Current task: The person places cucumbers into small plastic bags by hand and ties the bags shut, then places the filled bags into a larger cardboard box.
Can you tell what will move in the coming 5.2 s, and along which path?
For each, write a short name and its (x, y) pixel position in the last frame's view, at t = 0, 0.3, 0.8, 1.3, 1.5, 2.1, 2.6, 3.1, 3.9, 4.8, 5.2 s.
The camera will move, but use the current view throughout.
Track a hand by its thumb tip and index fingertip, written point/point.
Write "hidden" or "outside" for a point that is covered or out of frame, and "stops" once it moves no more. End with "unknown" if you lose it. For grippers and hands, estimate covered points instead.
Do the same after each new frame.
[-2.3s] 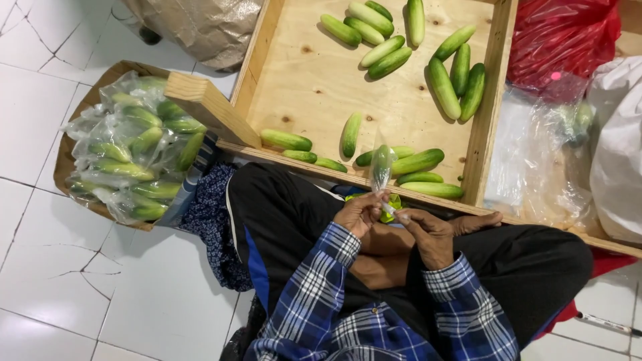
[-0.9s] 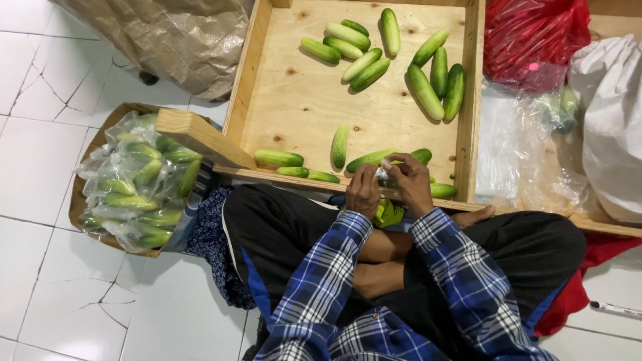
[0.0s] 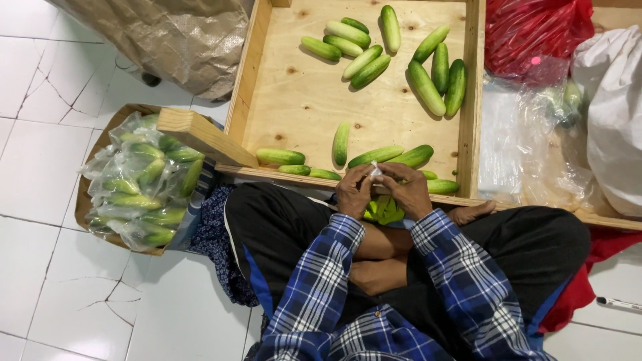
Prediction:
cucumber in clear plastic bag: (377, 175) (375, 180) (379, 181) (378, 179) (377, 179) (376, 178) (379, 180) (380, 175) (383, 179) (365, 176) (273, 196)
left hand: (371, 174)/(373, 166) (373, 173)/(370, 170) (373, 175)/(377, 171) (372, 175)/(374, 170) (374, 174)/(369, 167) (370, 173)/(369, 170) (372, 174)/(373, 170) (379, 175)/(373, 166) (382, 177)/(380, 171) (343, 174)/(349, 172) (227, 198)/(227, 195)
right hand: (376, 177)/(377, 164) (376, 178)/(375, 171) (379, 177)/(379, 173) (376, 181)/(376, 178) (376, 179)/(377, 174) (376, 181)/(376, 173) (379, 176)/(378, 176) (379, 171)/(378, 168) (382, 172)/(386, 168) (374, 186)/(377, 158) (304, 200)/(302, 175)

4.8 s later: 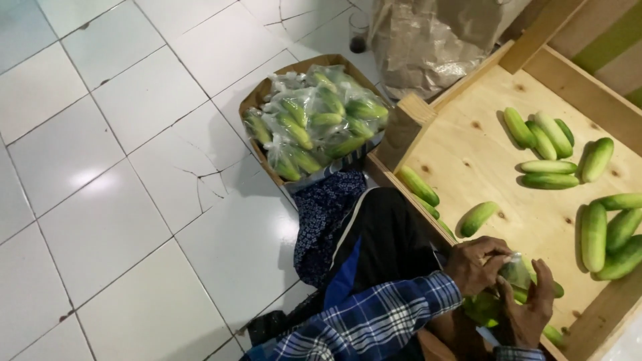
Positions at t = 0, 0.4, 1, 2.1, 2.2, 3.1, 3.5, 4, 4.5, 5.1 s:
cucumber in clear plastic bag: (516, 271) (437, 225) (305, 150) (289, 133) (289, 132) (287, 138) (287, 141) (286, 141) (294, 147) (294, 147)
left hand: (507, 255)/(510, 257) (416, 200)/(414, 197) (276, 122)/(274, 121) (264, 112)/(263, 108) (263, 111)/(262, 107) (256, 126)/(255, 120) (253, 131)/(253, 123) (252, 132)/(254, 126) (264, 127)/(264, 114) (349, 170)/(354, 163)
right hand: (505, 282)/(534, 263) (444, 244)/(463, 224) (337, 171)/(332, 161) (319, 163)/(312, 148) (319, 163)/(312, 148) (315, 165)/(309, 151) (318, 165)/(308, 152) (318, 166)/(309, 155) (331, 164)/(316, 159) (365, 175)/(345, 162)

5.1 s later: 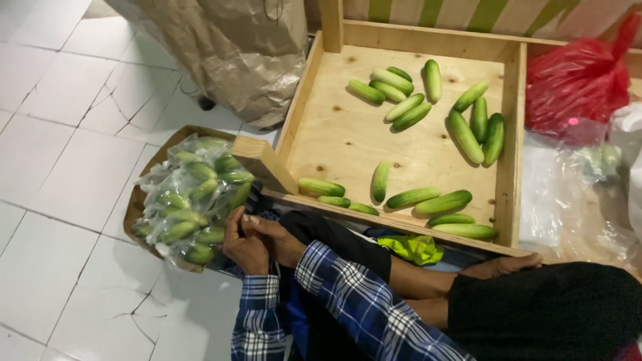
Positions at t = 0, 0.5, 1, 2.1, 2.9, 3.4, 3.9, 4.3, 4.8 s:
pale green cucumber: (380, 182) (380, 182) (380, 182) (381, 197) (385, 213) (377, 222) (373, 217) (375, 215) (420, 240)
yellow-green cloth: (411, 249) (411, 249) (411, 249) (411, 249) (412, 248) (389, 253) (450, 225) (447, 225) (453, 218)
left hand: (242, 216)/(242, 209) (291, 208)/(295, 200) (375, 209)/(377, 203) (385, 203)/(380, 189) (374, 198)/(386, 201) (366, 206)/(375, 202) (364, 203)/(371, 196) (366, 202)/(372, 192) (413, 221)/(422, 217)
right hand: (258, 211)/(238, 211) (305, 214)/(284, 213) (375, 223)/(362, 209) (393, 206)/(381, 183) (391, 266)/(396, 253) (399, 256)/(399, 255) (457, 220)/(455, 217) (439, 234)/(444, 219) (451, 208)/(453, 199)

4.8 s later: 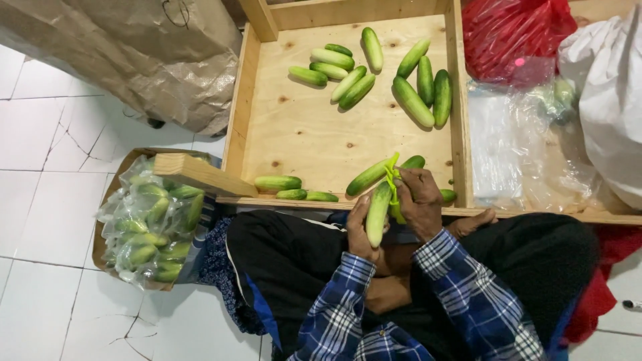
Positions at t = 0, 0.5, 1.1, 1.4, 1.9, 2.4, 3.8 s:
yellow-green cloth: (394, 188) (386, 183) (377, 187) (384, 186) (387, 184) (386, 189) (361, 204)
right hand: (398, 177)/(398, 169) (394, 185)/(391, 175) (383, 199)/(380, 191) (393, 183)/(388, 176) (400, 179)/(393, 171) (395, 185)/(393, 179) (378, 211)/(369, 200)

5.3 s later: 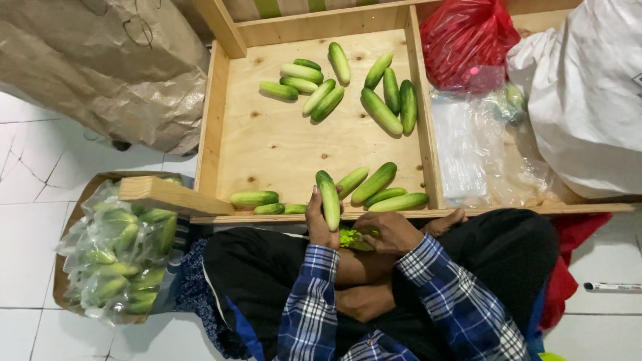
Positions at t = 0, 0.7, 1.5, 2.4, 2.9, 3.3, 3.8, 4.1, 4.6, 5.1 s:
pale green cucumber: (328, 200) (373, 187) (448, 163) (446, 164) (445, 169) (419, 185) (335, 206) (315, 203) (338, 202) (340, 202)
small clear plastic bag: hidden hidden hidden (472, 163) (469, 168) (452, 178) (372, 177) (317, 167) (342, 169) (342, 165)
left hand: (316, 186)/(330, 184) (377, 175)/(377, 173) (463, 169)/(449, 156) (461, 168)/(448, 157) (460, 167)/(457, 158) (431, 193)/(427, 179) (350, 207)/(342, 192) (320, 192)/(315, 187) (334, 188)/(340, 186) (313, 193)/(341, 180)
right hand: (361, 237)/(356, 229) (393, 212)/(389, 201) (472, 177)/(494, 147) (490, 145)/(485, 148) (490, 131)/(479, 139) (482, 127)/(476, 128) (434, 136)/(431, 131) (371, 186)/(370, 165) (346, 212)/(333, 204) (348, 206)/(333, 196)

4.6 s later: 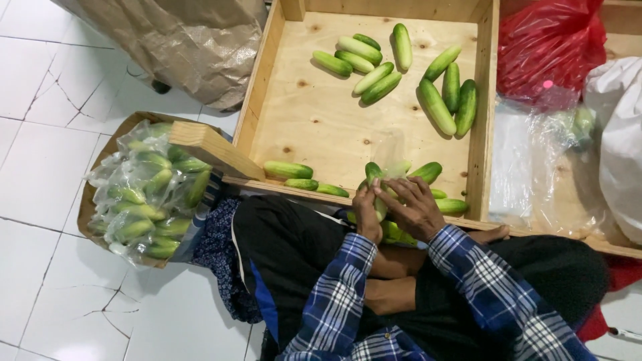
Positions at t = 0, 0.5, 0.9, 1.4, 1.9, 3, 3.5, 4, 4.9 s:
pale green cucumber: (377, 190) (383, 190) (429, 171) (424, 175) (426, 173) (410, 174) (411, 179) (403, 177) (409, 183)
small clear plastic bag: (389, 157) (390, 153) (336, 109) (390, 151) (394, 154) (383, 143) (384, 154) (401, 166) (411, 170)
left hand: (377, 175)/(382, 175) (355, 176)/(384, 168) (350, 149)/(341, 137) (387, 177)/(382, 167) (389, 180)/(390, 175) (407, 170)/(413, 163) (403, 172)/(411, 167) (400, 168)/(403, 159) (407, 176)/(401, 149)
right hand: (387, 202)/(375, 191) (393, 196)/(381, 183) (432, 167)/(424, 160) (406, 179)/(418, 164) (411, 175)/(420, 163) (416, 176)/(419, 154) (408, 183)/(419, 175) (422, 174)/(422, 169) (430, 174)/(441, 155)

